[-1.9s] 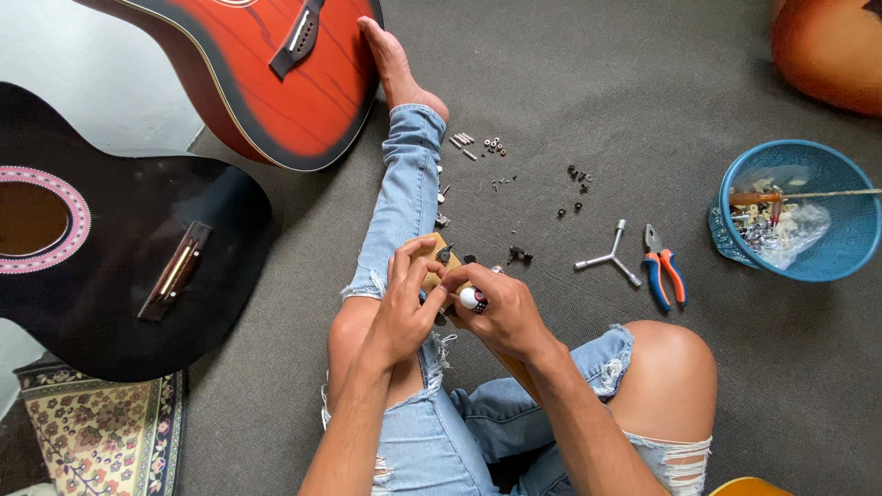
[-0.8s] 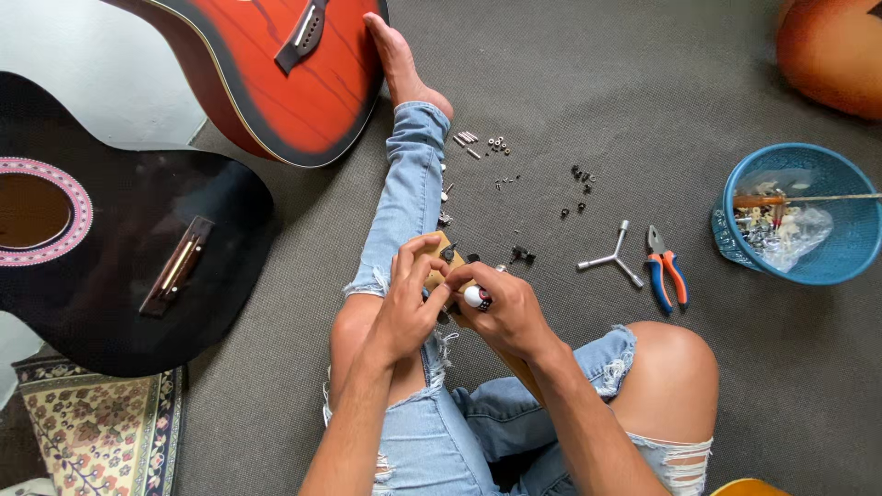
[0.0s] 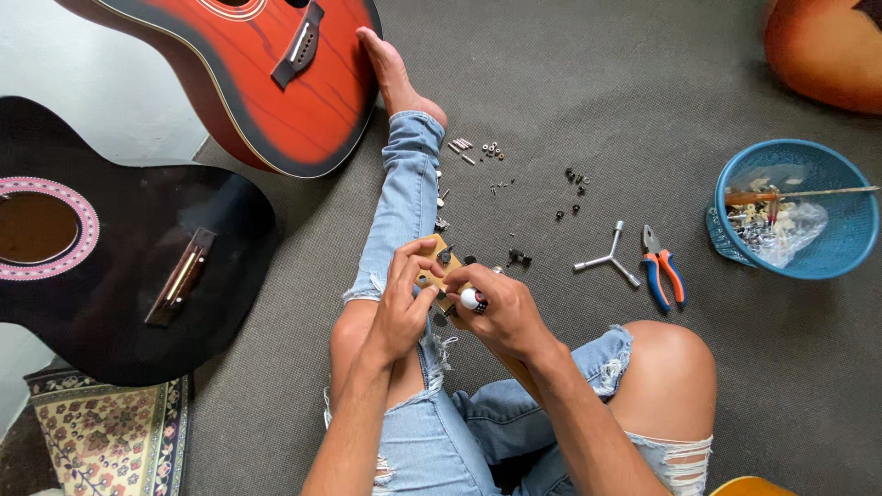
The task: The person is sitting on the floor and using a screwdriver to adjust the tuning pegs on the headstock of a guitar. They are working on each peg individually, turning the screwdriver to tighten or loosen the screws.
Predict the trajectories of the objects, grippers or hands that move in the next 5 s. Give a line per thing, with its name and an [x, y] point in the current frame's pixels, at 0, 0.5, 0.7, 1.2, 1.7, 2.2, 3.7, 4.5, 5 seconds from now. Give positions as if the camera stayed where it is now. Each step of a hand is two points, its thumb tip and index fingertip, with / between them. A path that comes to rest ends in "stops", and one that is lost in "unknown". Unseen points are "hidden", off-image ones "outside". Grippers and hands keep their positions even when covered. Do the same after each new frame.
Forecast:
screwdriver with white cap and flag-pattern handle: [471, 299] [473, 298] [473, 299] [473, 299] [490, 281] stops
left hand: [433, 290]/[440, 280] [440, 295]/[443, 287] [442, 299]/[442, 288] [442, 303]/[443, 289] [445, 303]/[443, 296] stops
right hand: [452, 297]/[450, 289] [456, 298]/[447, 288] [454, 300]/[446, 289] [454, 296]/[445, 286] [468, 271]/[471, 263] [459, 278]/[474, 256] stops

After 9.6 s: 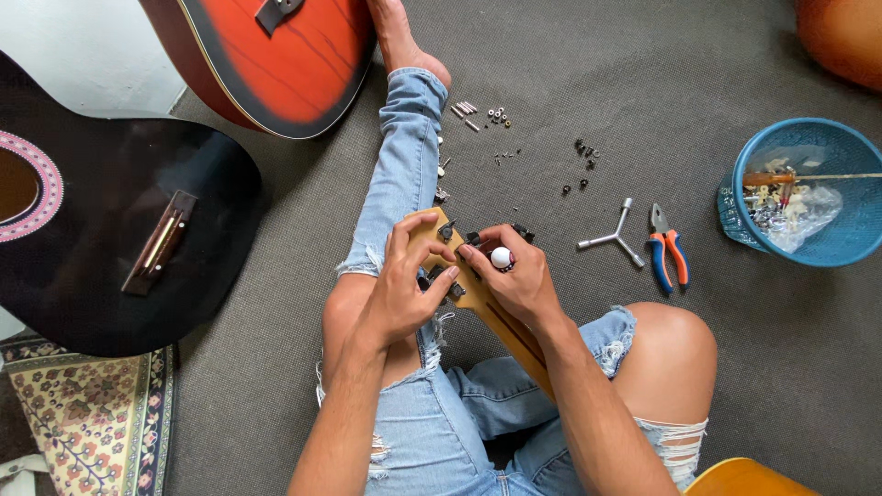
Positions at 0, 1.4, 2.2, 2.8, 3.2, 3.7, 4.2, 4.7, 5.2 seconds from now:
screwdriver with white cap and flag-pattern handle: [502, 258] [501, 258] [504, 258] [502, 258] [494, 264] [487, 275] [484, 277] [496, 270] [525, 240]
right hand: [465, 250]/[475, 242] [465, 250]/[473, 243] [467, 250]/[475, 242] [465, 251]/[477, 240] [460, 254]/[469, 241] [453, 266]/[459, 256] [454, 261]/[458, 261] [465, 254]/[466, 253] [502, 233]/[507, 232]

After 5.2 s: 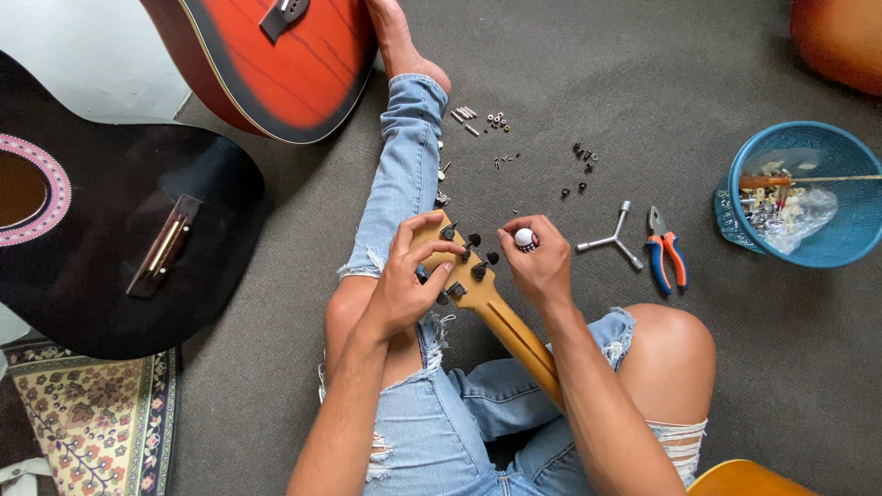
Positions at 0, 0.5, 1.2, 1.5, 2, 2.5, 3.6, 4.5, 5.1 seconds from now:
screwdriver with white cap and flag-pattern handle: [525, 241] [533, 234] [532, 236] [530, 236] [530, 233] [531, 230] [514, 249] [516, 241] [478, 266]
left hand: [450, 267]/[463, 252] [451, 266]/[463, 253] [449, 266]/[463, 255] [449, 265]/[462, 255] [448, 266]/[462, 256] [450, 265]/[464, 255] [443, 253]/[460, 246] [438, 255]/[458, 249] [429, 250]/[450, 241]
right hand: [502, 235]/[508, 234] [511, 234]/[517, 230] [514, 240]/[519, 234] [516, 239]/[519, 234] [514, 236]/[516, 230] [511, 228]/[513, 220] [480, 237]/[483, 230] [484, 231]/[485, 229] [452, 257]/[459, 251]

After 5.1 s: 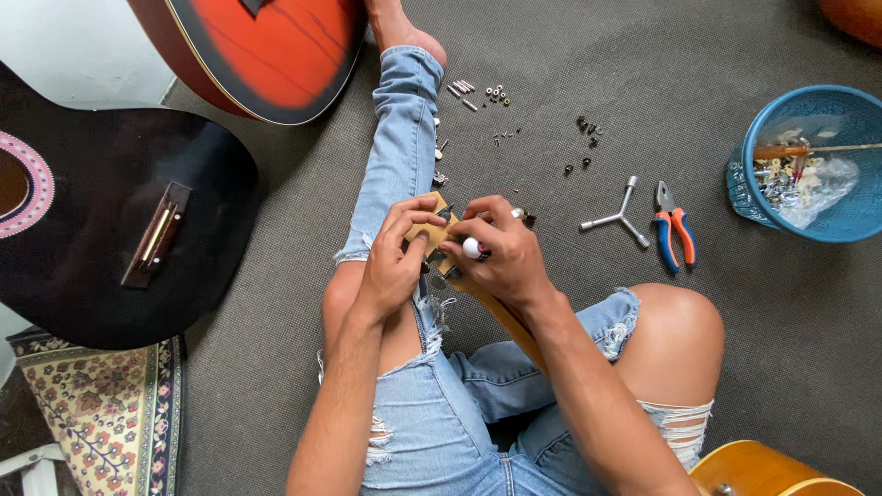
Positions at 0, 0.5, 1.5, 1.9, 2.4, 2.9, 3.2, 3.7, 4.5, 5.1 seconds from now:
screwdriver with white cap and flag-pattern handle: [474, 249] [467, 258] [457, 267] [457, 269] [456, 268] [454, 268] [455, 269] [459, 270] [506, 241] [562, 203]
black tuning peg: [431, 259] [431, 259] hidden hidden hidden hidden hidden hidden hidden [536, 196]
left hand: [424, 234]/[444, 224] [420, 235]/[440, 224] [419, 236]/[437, 223] [420, 238]/[437, 223] [425, 240]/[440, 224] [423, 241]/[439, 222] [422, 242]/[434, 220] [425, 241]/[415, 207] [431, 225]/[414, 197] [460, 244]/[419, 196]
right hand: [447, 240]/[454, 234] [441, 246]/[444, 241] [433, 257]/[438, 254] [434, 261]/[434, 255] [436, 262]/[435, 252] [435, 260]/[435, 252] [436, 263]/[435, 253] [436, 259]/[439, 252] [467, 231]/[474, 223] [535, 188]/[540, 189]

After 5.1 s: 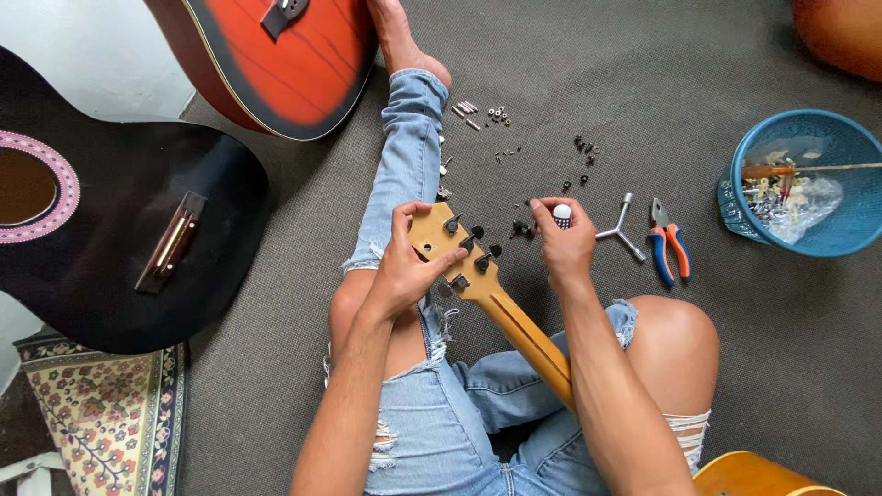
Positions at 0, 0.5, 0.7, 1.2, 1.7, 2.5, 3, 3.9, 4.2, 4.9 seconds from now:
screwdriver with white cap and flag-pattern handle: [562, 216] [580, 222] [585, 222] [566, 223] [539, 231] [557, 217] [576, 213] [569, 216] [568, 224] [540, 231]
black tuning peg: [537, 209] [554, 204] [560, 204] [538, 217] [515, 228] stops
left hand: [466, 252]/[427, 208] [463, 251]/[425, 206] [447, 234]/[425, 206] [424, 224]/[421, 207] [427, 224]/[422, 207] [440, 233]/[422, 204] [449, 249]/[418, 204] [458, 257]/[417, 209] [456, 257]/[418, 211] [449, 255]/[430, 204]
right hand: [536, 202]/[542, 204] [564, 196]/[565, 199] [571, 195]/[572, 200] [545, 208]/[547, 209] [514, 234]/[517, 228] [532, 207]/[535, 205] [551, 198]/[553, 198] [545, 200]/[549, 196] [536, 205]/[554, 189] [532, 230]/[529, 213]

